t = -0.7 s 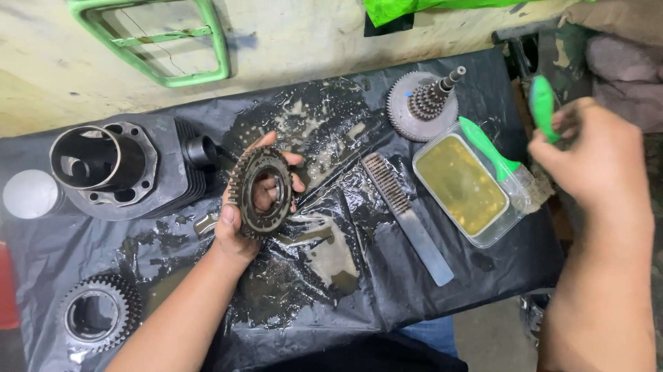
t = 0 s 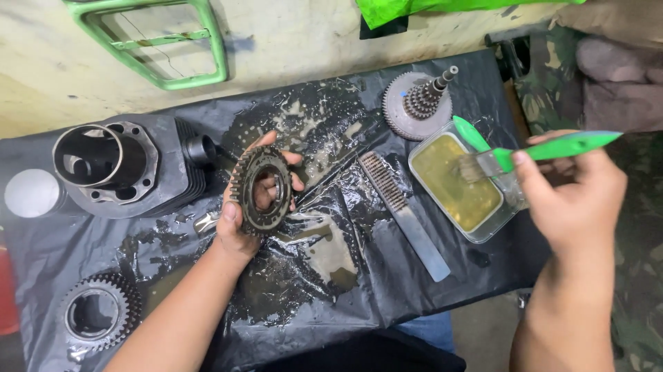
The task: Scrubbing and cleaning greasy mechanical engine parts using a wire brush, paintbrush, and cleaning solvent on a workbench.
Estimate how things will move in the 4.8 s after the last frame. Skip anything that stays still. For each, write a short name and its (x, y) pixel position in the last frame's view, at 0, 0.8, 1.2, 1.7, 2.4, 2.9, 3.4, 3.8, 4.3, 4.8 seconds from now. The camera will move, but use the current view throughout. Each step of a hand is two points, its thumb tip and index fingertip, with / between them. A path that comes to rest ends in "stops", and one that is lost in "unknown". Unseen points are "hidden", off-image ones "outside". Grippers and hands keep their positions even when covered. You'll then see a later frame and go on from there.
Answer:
green-handled paintbrush: (523, 156) (532, 157) (566, 146) (593, 112) (546, 40) (573, 86) (630, 79) (572, 98) (538, 146) (505, 158)
right hand: (520, 153)/(533, 146) (527, 154)/(543, 145) (573, 138)/(593, 135) (626, 107)/(609, 99) (545, 38)/(561, 39) (599, 81)/(595, 80) (593, 85)/(549, 81) (599, 94)/(596, 95) (551, 134)/(546, 140) (507, 149)/(507, 157)

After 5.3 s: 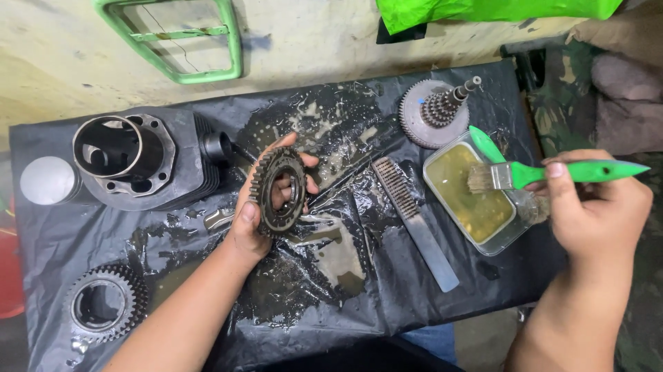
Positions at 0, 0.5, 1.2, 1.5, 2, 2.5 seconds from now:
greasy metal ring gear: (278, 191) (279, 192) (302, 198) (305, 194) (294, 197) (291, 191)
green-handled paintbrush: (544, 174) (572, 179) (543, 170) (464, 185) (405, 158) (410, 166)
left hand: (256, 206)/(292, 139) (255, 206)/(292, 139) (277, 191)/(318, 139) (260, 164)/(325, 137) (248, 168)/(317, 150) (250, 162)/(310, 140)
right hand: (555, 160)/(550, 167) (618, 170)/(606, 172) (595, 182)/(579, 162) (509, 207)/(502, 179) (419, 169)/(421, 158) (428, 176)/(428, 166)

